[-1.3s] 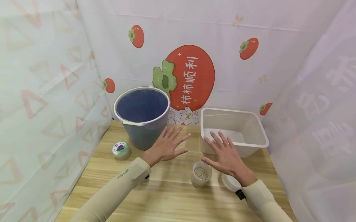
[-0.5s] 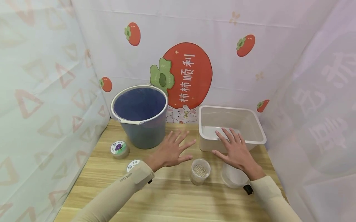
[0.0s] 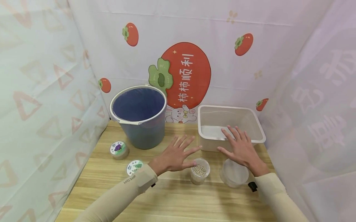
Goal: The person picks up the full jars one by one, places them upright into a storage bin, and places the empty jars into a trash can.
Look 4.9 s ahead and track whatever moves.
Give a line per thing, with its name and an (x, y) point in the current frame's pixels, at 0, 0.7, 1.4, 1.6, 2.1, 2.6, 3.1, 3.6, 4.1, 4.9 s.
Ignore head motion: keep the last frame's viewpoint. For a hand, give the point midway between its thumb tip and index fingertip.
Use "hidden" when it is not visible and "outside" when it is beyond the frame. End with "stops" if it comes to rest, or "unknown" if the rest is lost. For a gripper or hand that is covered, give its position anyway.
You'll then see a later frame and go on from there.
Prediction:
small clear jar of beans: (200, 171) (200, 171) (200, 171) (200, 171) (203, 170) (203, 170) (203, 167) (208, 159) (210, 144) (219, 123)
left hand: (199, 156) (204, 166) (209, 174) (209, 175) (208, 175) (208, 175) (210, 172) (215, 164) (218, 147) (227, 124)

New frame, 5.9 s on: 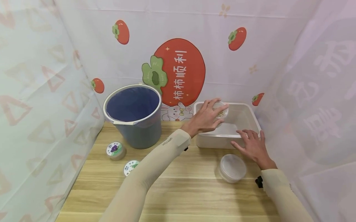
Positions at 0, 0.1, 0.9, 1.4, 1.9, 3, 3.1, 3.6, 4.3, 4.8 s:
small clear jar of beans: (220, 112) (220, 112) (214, 116) (212, 119) (212, 121) (210, 130) stops
left hand: (227, 113) (227, 113) (221, 115) (219, 118) (218, 120) (217, 123) (217, 123) (209, 125) (195, 125) (184, 120)
right hand: (236, 138) (236, 138) (236, 138) (236, 138) (236, 137) (235, 138) (235, 138) (235, 138) (235, 136) (230, 135)

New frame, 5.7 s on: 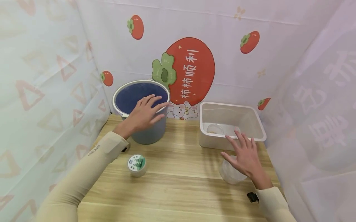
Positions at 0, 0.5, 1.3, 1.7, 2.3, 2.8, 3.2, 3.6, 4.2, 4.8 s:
empty translucent plastic jar: (232, 171) (232, 171) (232, 171) (232, 171) (232, 169) (232, 169) (232, 169) (230, 169) (223, 161) (212, 151)
left hand: (165, 110) (150, 111) (142, 113) (140, 114) (140, 115) unknown
right hand: (225, 147) (221, 154) (220, 163) (222, 165) (224, 168) (224, 168) (224, 168) (222, 167) (214, 160) (202, 151)

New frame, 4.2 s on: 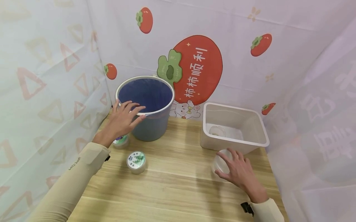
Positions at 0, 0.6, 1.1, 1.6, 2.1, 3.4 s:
empty translucent plastic jar: (225, 164) (214, 154) (206, 140) (195, 127) (188, 115) (170, 92)
right hand: (217, 163) (206, 153) (199, 139) (188, 125) (181, 110) (161, 85)

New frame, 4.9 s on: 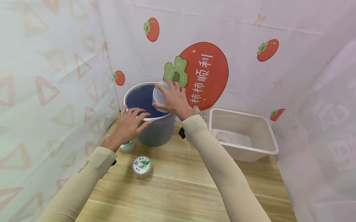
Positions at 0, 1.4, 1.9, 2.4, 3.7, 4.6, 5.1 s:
empty translucent plastic jar: (164, 97) (149, 116) stops
left hand: (149, 119) (150, 118) (149, 117) (147, 119) (148, 154) (151, 167) (151, 165)
right hand: (154, 93) (157, 103) unknown

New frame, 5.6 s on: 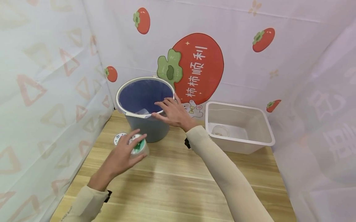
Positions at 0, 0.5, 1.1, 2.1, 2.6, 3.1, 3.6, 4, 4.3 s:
small jar with green tree lid: (138, 146) (131, 102) (139, 92) hidden hidden hidden hidden hidden hidden
left hand: (145, 146) (138, 99) (144, 88) (129, 96) (123, 107) (118, 118) (125, 132) (129, 138) (130, 141)

